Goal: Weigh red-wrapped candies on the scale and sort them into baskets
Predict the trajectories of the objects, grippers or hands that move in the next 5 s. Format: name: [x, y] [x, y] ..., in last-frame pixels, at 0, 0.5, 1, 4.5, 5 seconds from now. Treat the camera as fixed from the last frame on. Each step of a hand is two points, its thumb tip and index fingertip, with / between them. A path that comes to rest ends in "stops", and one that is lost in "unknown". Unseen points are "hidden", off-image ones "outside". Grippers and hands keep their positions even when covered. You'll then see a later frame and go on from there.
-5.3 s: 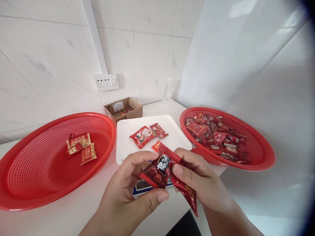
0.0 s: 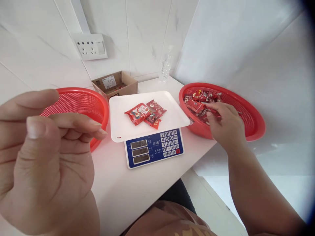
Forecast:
right hand: [206, 113]/[205, 105] [192, 119]/[190, 112] [194, 120]/[190, 113] stops

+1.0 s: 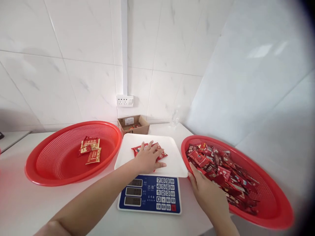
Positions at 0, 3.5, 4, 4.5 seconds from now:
red perforated plastic basket: [75, 152] hidden hidden [81, 146]

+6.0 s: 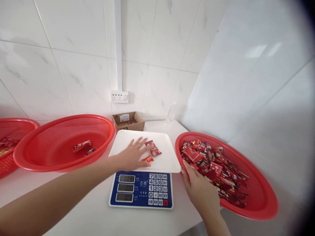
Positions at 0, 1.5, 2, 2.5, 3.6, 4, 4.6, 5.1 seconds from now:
bunch of dark red candies: hidden hidden hidden [207, 155] [118, 143] [107, 136] [122, 144] [108, 137]
small red candy with white label: hidden hidden hidden hidden [146, 142] [149, 153] [152, 143] [152, 143]
flat red packet with gold print: hidden hidden hidden hidden [116, 157] [106, 153] [119, 166] [155, 146]
left hand: [150, 163]/[151, 144] [124, 162]/[125, 153] [117, 161]/[120, 155] [118, 160]/[121, 154] [123, 142]/[120, 138] [111, 136]/[108, 130] [126, 146]/[124, 137] [113, 137]/[112, 133]
right hand: [186, 170]/[184, 162] [185, 173]/[181, 160] [184, 158]/[183, 157] [198, 142]/[199, 142] [141, 140]/[140, 134] [143, 152]/[140, 144] [126, 167]/[132, 173] [158, 159]/[160, 161]

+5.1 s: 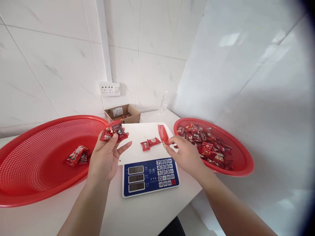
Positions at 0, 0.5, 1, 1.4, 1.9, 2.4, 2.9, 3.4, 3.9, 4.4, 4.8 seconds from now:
bunch of dark red candies: [114, 132] [118, 133] [116, 135] [122, 137] [123, 137] [123, 136] [132, 141] [130, 148] [131, 150] [103, 141] [106, 142]
flat red packet with gold print: [163, 134] [146, 139] [148, 138] [148, 138] [148, 138] [148, 138] [148, 138] [148, 138] [148, 138] [148, 138] [145, 137]
red jujube packet: hidden hidden hidden hidden [189, 132] [189, 126] [161, 140] [159, 155] [159, 158] [167, 136] [169, 139]
left hand: [119, 132]/[118, 128] [123, 133]/[121, 131] [117, 130]/[119, 128] [125, 133]/[124, 131] [127, 132]/[123, 132] [128, 131]/[123, 130] [139, 138]/[135, 134] [149, 153]/[144, 147] [144, 152]/[145, 148] [104, 135]/[106, 131] [109, 136]/[108, 133]
right hand: [165, 147]/[167, 148] [153, 149]/[148, 144] [186, 142]/[180, 140] unknown

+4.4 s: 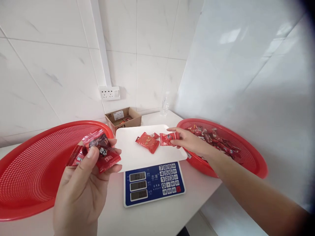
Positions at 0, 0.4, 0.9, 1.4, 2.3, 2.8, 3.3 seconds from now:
bunch of dark red candies: [97, 150] [100, 151] [100, 153] [98, 153] [108, 155] [129, 151] [139, 155]
flat red packet with gold print: [148, 142] [146, 141] [148, 148] [150, 150] stops
red jujube packet: [169, 139] [171, 142] [171, 142] [163, 143] [160, 141] stops
left hand: [98, 144]/[101, 139] [102, 145]/[103, 141] [104, 147]/[103, 141] [102, 146]/[102, 141] [111, 145]/[116, 144] [138, 145]/[134, 145] [146, 155]/[139, 146]
right hand: [172, 140]/[166, 130] [148, 152]/[144, 141] [150, 158]/[146, 149] [163, 144]/[159, 141] [180, 135]/[176, 132] [182, 140]/[182, 140] [180, 144]/[179, 141]

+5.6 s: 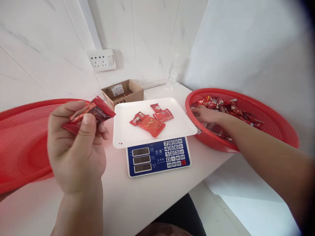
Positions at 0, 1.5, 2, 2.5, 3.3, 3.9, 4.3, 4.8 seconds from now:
bunch of dark red candies: [91, 115] [94, 173] [172, 219] [172, 172] hidden hidden hidden [173, 177]
tiny red candy: [137, 119] [137, 119] [137, 119] [137, 119] [137, 119] [141, 117] [123, 114] [125, 125]
left hand: [93, 114]/[85, 106] [108, 178]/[98, 163] outside/[170, 203] [129, 192]/[123, 168] [95, 159]/[94, 145] [145, 123]/[143, 119] [125, 115]/[121, 113] [130, 129]/[128, 124]
right hand: [192, 119]/[188, 118] [191, 111]/[183, 104] [170, 229]/[154, 190] [169, 178]/[163, 161] unknown

